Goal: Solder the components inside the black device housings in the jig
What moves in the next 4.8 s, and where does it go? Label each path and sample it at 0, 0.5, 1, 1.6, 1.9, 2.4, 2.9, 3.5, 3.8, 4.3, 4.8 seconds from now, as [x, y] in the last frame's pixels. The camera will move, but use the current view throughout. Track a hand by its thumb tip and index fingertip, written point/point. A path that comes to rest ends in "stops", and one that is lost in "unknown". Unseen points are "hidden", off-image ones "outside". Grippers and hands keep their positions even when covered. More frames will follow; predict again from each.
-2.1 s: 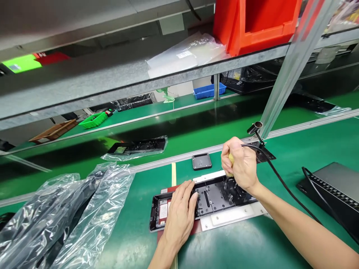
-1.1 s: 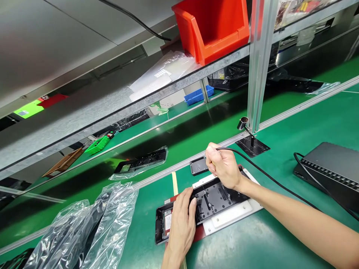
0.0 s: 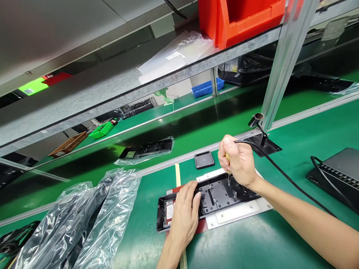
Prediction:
right hand: [223, 137]/[227, 158] [223, 138]/[226, 158] [223, 137]/[226, 158] [223, 138]/[226, 157] [223, 138]/[226, 158] [223, 138]/[224, 153] [223, 138]/[221, 144] [222, 139]/[219, 156] stops

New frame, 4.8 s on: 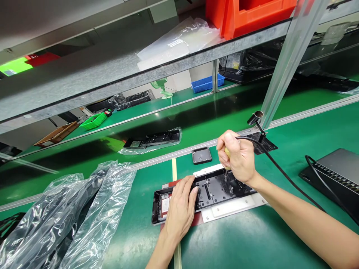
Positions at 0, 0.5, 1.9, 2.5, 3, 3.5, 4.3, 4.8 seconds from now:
yellow-handled corded soldering iron: [227, 153] [227, 154] [228, 155] [221, 157] [226, 154] [229, 153] stops
left hand: [194, 190]/[195, 177] [194, 190]/[195, 177] [189, 186]/[192, 176] [209, 148]/[228, 148] [211, 126]/[236, 142] [211, 128]/[228, 152] [210, 127]/[227, 153] [211, 125]/[244, 153]
right hand: [225, 133]/[221, 151] [225, 133]/[221, 152] [223, 134]/[220, 154] [218, 141]/[202, 147] [219, 138]/[204, 143] [219, 139]/[207, 148] [220, 139]/[210, 149] [219, 140]/[210, 147]

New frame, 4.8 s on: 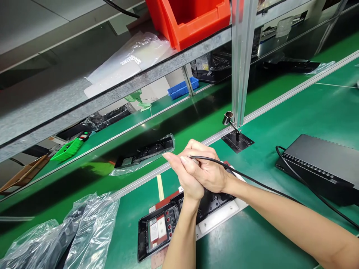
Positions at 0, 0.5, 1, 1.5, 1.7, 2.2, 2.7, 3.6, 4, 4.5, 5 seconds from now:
left hand: [167, 149]/[208, 168] [170, 150]/[203, 169] [171, 148]/[197, 170] [171, 150]/[193, 171] [172, 151]/[191, 170] [172, 150]/[193, 172] [172, 150]/[205, 169] [173, 151]/[204, 169] [175, 151]/[207, 168] [174, 150]/[203, 170] [175, 151]/[201, 170]

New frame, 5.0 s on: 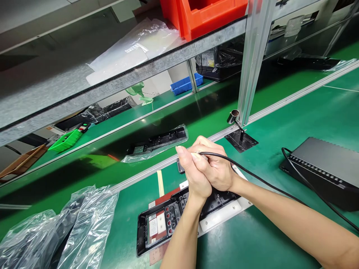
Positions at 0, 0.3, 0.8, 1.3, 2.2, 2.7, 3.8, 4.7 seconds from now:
left hand: [183, 146]/[208, 168] [182, 146]/[214, 164] [183, 146]/[212, 166] [183, 147]/[215, 163] [185, 147]/[209, 169] [185, 144]/[212, 167] [183, 146]/[216, 162] [182, 146]/[216, 162]

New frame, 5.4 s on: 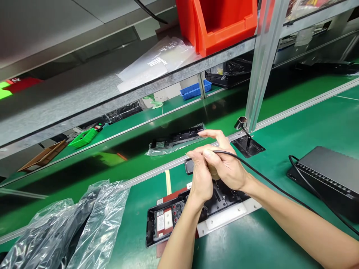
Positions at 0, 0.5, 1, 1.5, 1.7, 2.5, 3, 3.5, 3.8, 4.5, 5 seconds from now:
yellow-handled corded soldering iron: [213, 169] [214, 166] [208, 174] [207, 174] stops
left hand: [193, 150]/[224, 154] [196, 203]/[188, 179] [203, 220]/[186, 191] [203, 220]/[184, 191] [204, 220]/[185, 191] [204, 220]/[186, 191] [203, 219]/[186, 191] [203, 218]/[186, 191] stops
right hand: [205, 152]/[193, 156] [207, 149]/[207, 166] [207, 146]/[213, 166] [206, 146]/[214, 165] [205, 148]/[214, 167] stops

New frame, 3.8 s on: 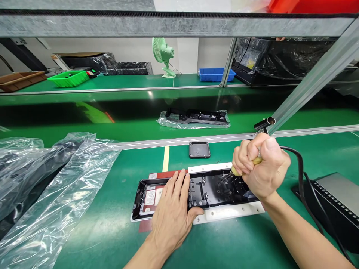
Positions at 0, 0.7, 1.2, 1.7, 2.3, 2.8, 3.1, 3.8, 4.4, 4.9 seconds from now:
left hand: [203, 207]/[189, 174] [202, 205]/[189, 175] [202, 204]/[190, 175] [202, 204]/[189, 174] [203, 205]/[189, 175] [203, 203]/[190, 175] [201, 201]/[190, 175] [195, 196]/[190, 175] stops

